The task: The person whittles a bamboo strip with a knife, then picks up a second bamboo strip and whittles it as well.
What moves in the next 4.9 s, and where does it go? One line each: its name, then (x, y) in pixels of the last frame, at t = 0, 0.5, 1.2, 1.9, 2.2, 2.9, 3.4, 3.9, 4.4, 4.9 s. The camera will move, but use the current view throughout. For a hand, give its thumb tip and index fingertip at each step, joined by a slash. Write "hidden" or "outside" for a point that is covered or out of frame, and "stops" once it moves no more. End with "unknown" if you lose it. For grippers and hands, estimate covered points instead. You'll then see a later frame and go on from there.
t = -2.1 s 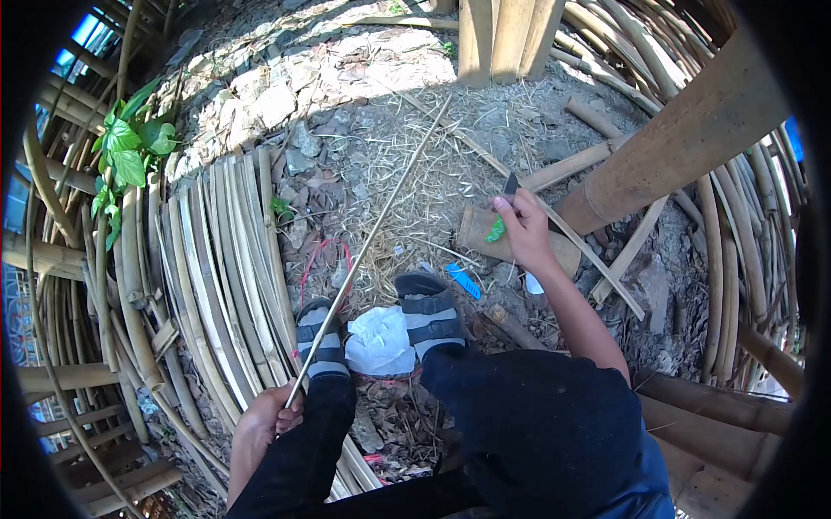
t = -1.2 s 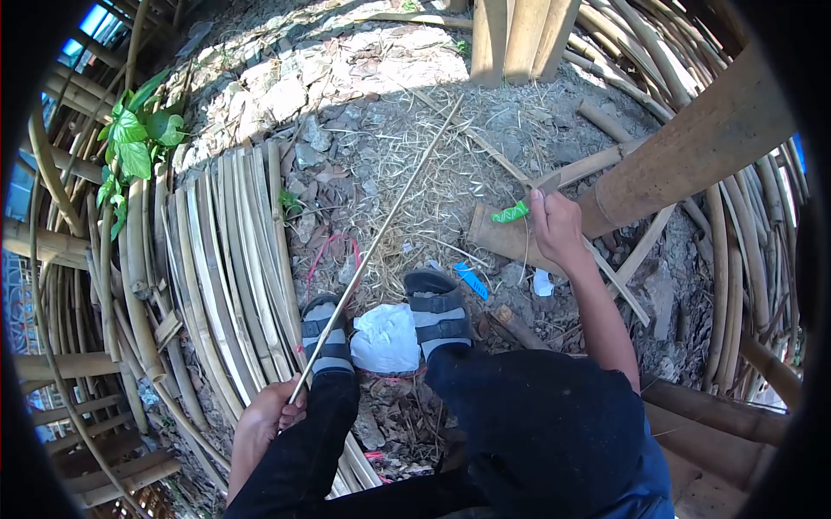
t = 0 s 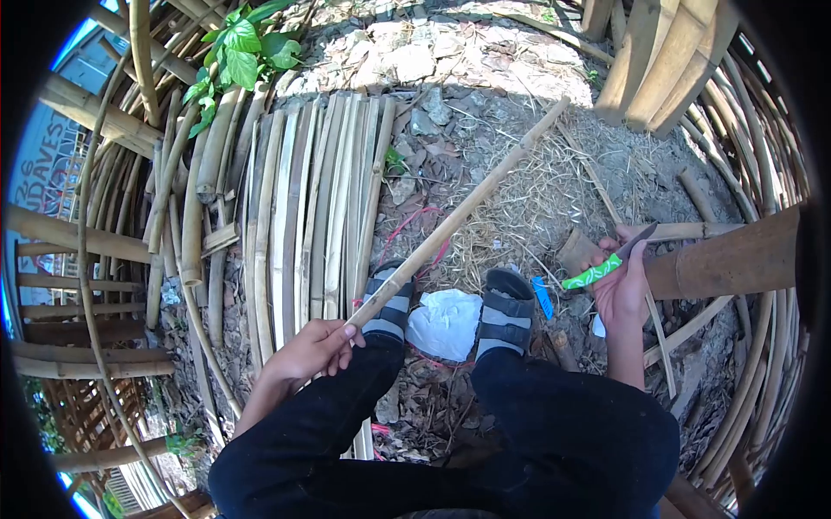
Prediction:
green-handled knife: (614, 261) (479, 252) (466, 194) (486, 184) (460, 220) (585, 125) (607, 250) (645, 267) (628, 276) (635, 290)
narrow bamboo strip: (432, 241) (394, 209) (403, 197) (430, 182) (436, 190) (405, 160) (295, 27) (385, 55) (368, 111) (358, 98)
narrow bamboo strip: (614, 214) (614, 214) (614, 214) (614, 214) (614, 214) (614, 214) (614, 214) (614, 214) (614, 214) (588, 187)
left hand: (350, 325)/(359, 347) (345, 296)/(356, 313) (357, 312)/(356, 327) (356, 321)/(349, 337) (352, 332)/(349, 346) (300, 354)/(301, 361) (252, 79)/(246, 107) (391, 51)/(404, 69) (368, 103)/(381, 122) (360, 105)/(373, 129)
right hand: (642, 240)/(613, 228) (483, 232)/(457, 264) (441, 214)/(473, 234) (465, 184)/(503, 204) (439, 230)/(478, 229) (588, 122)/(591, 159) (600, 245)/(605, 260) (642, 272)/(649, 269) (630, 280)/(634, 276) (630, 292)/(633, 293)

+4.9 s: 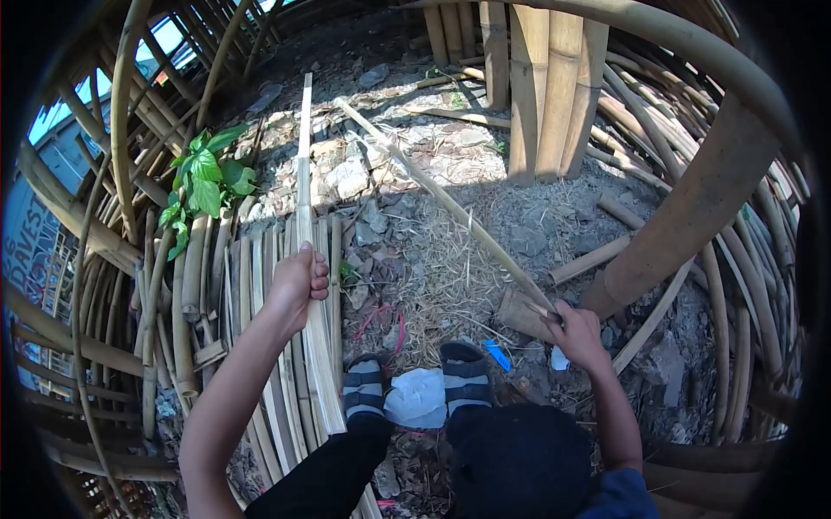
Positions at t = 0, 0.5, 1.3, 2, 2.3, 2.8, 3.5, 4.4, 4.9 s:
green-handled knife: (558, 319) (580, 320) (588, 330) (512, 282) (436, 231) hidden hidden (536, 375) (610, 341)
narrow bamboo strip: (305, 236) (298, 241) (290, 242) (352, 227) (378, 217) (394, 250) (416, 249) (473, 269) (539, 243)
narrow bamboo strip: (500, 253) (534, 262) (508, 257) (444, 204) (410, 210) (417, 242) (424, 244) (479, 266) (555, 242)
left hand: (307, 241)/(318, 258) (295, 247)/(309, 262) (283, 246)/(297, 260) (357, 262)/(377, 275) (392, 250)/(411, 262) (392, 258)/(419, 259) (428, 256)/(435, 262) (503, 293)/(506, 302) (475, 305)/(469, 275)
right hand: (554, 322)/(558, 322) (577, 315)/(579, 314) (575, 323)/(578, 329) (481, 297)/(479, 288) (417, 233)/(408, 244) (408, 235)/(400, 251) (414, 235)/(416, 251) (524, 392)/(534, 376) (600, 350)/(606, 340)

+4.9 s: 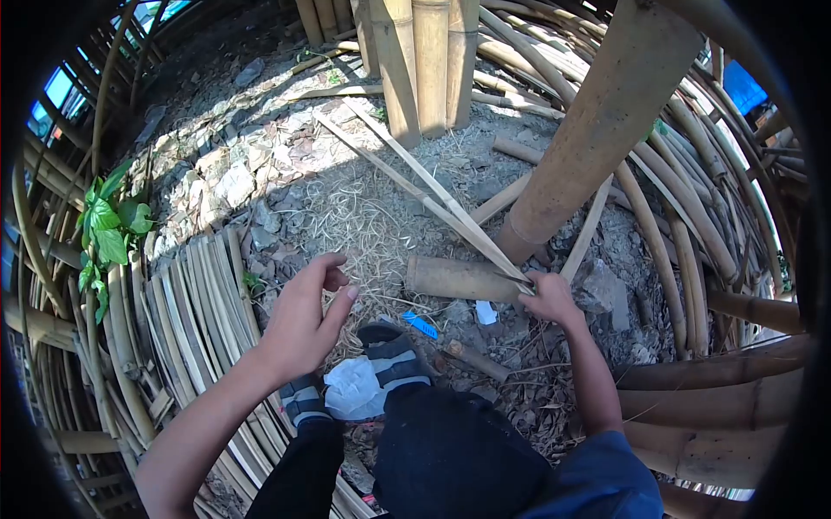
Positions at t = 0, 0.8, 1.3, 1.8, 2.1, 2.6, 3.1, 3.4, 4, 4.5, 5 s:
green-handled knife: (532, 285) (533, 269) (533, 267) hidden hidden hidden hidden hidden hidden (380, 297) (286, 360)
narrow bamboo strip: (427, 202) (431, 182) (440, 187) (457, 203) (444, 189) (415, 185) (441, 200) stops
narrow bamboo strip: (445, 197) (437, 180) (445, 183) (463, 198) (449, 184) (417, 180) (444, 196) stops
wide pale bamboo strip: (177, 391) (177, 391) (177, 391) (177, 391) (177, 391) (177, 391) (177, 391) (185, 436) (166, 427) (148, 392) (191, 376)
right hand: (523, 297)/(528, 285) (530, 272)/(537, 270) (531, 272)/(537, 264) (545, 265)/(542, 256) (551, 277)/(548, 254) (499, 280)/(515, 259) (459, 294)/(477, 269) (457, 297)/(475, 273) (462, 300)/(480, 281) (375, 308)/(384, 306) (287, 365)/(303, 381)

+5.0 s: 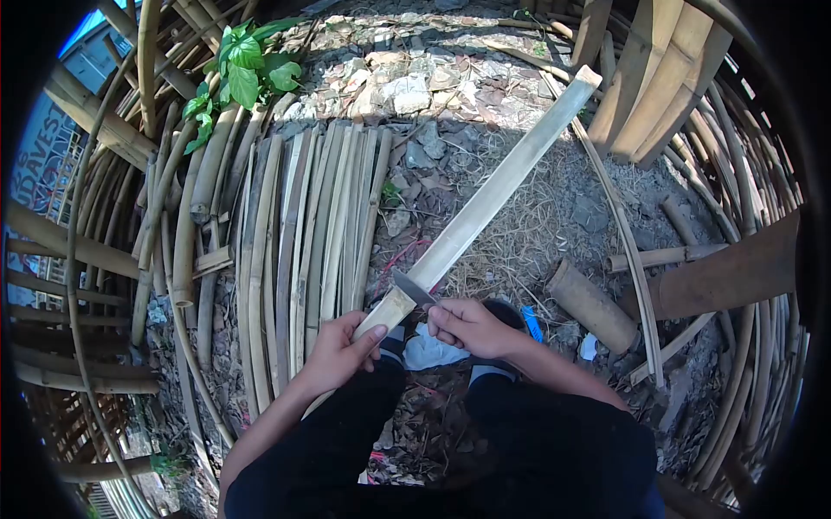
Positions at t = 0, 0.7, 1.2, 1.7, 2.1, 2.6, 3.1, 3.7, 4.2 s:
green-handled knife: (431, 302) (450, 300) (451, 302) (459, 301) (485, 285) (505, 281) (506, 278) (490, 261) (459, 254)
wide pale bamboo strip: (403, 298) (359, 273) (368, 284) (323, 238) (218, 84) (358, 57) (350, 61) (291, 28) (212, 79)
left hand: (383, 329)/(379, 337) (367, 298)/(356, 299) (366, 302)/(357, 313) (322, 269)/(317, 267) outside/(234, 11) (351, 48)/(377, 55) (355, 110)/(382, 109) (294, 84)/(351, 78) (112, 160)/(205, 82)
right hand: (432, 308)/(435, 332) (449, 301)/(444, 328) (449, 304)/(446, 326) (452, 304)/(449, 323) (474, 292)/(472, 304) (494, 291)/(489, 298) (496, 288)/(487, 292) (480, 258)/(481, 268) (437, 266)/(448, 234)

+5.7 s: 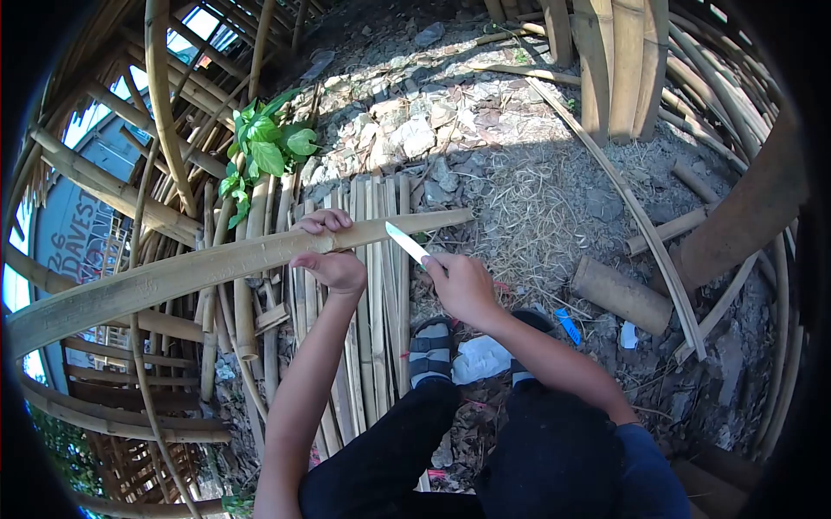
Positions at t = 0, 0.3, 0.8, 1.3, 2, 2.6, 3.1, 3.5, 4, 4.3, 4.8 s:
green-handled knife: (423, 257) (421, 254) (406, 232) (455, 229) (440, 223) (440, 226) (447, 229) (451, 230) (462, 237) (457, 236) (461, 246)
wide pale bamboo strip: (325, 240) (331, 236) (332, 209) (336, 202) (335, 196) (330, 196) (329, 192) (319, 196) (314, 214) (313, 216) (286, 252)
left hand: (289, 267)/(318, 224) (297, 261)/(325, 222) (299, 228)/(329, 196) (297, 217)/(329, 189) (292, 207)/(324, 183) (286, 204)/(319, 181) (288, 199)/(324, 180) (280, 206)/(313, 186) (269, 226)/(305, 199) (270, 227)/(307, 201) (236, 276)/(275, 241)
right hand: (426, 259)/(429, 268) (423, 255)/(427, 265) (413, 237)/(418, 236) (456, 229)/(457, 232) (437, 227)/(440, 236) (439, 226)/(443, 240) (446, 225)/(452, 240) (450, 226)/(457, 239) (460, 231)/(468, 244) (455, 231)/(460, 245) (457, 249)/(461, 251)

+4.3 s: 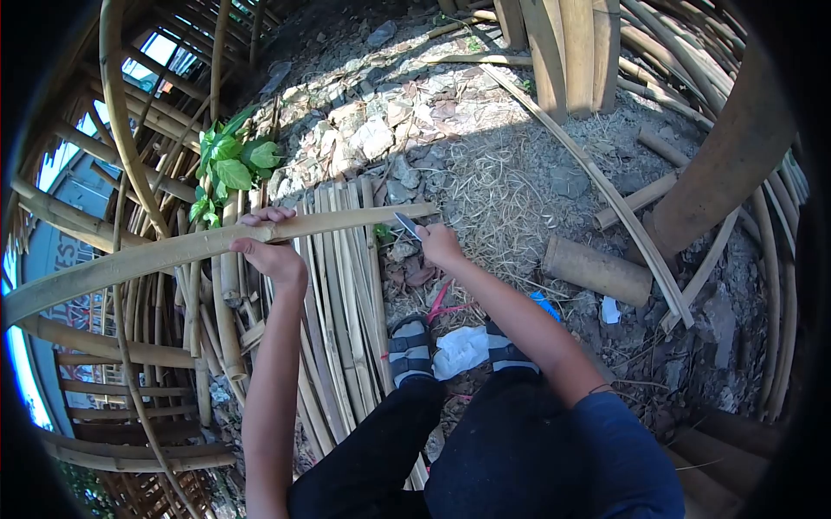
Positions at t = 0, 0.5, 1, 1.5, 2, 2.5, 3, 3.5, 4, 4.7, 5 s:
green-handled knife: (419, 232) (421, 242) (414, 267) (418, 262) (427, 250) (455, 245) (438, 250) (431, 252) (425, 246) (445, 248) (434, 252)
wide pale bamboo strip: (266, 232) (244, 271) (258, 291) (254, 284) (247, 277) (245, 275) (245, 274) (243, 271) (245, 268) stops
left hand: (226, 249)/(259, 219) (200, 300)/(234, 262) (214, 324)/(248, 278) (208, 312)/(241, 277) (203, 301)/(237, 271) (199, 296)/(234, 267) (201, 293)/(235, 265) (199, 286)/(234, 261) (198, 285)/(233, 259) (197, 287)/(236, 255) (197, 286)/(237, 251)
right hand: (416, 227)/(423, 241) (417, 246)/(422, 247) (414, 268)/(418, 272) (416, 263)/(420, 267) (427, 252)/(433, 254) (453, 246)/(460, 246) (444, 249)/(452, 254) (433, 248)/(439, 255) (427, 245)/(430, 245) (440, 250)/(443, 250) (427, 253)/(431, 256)

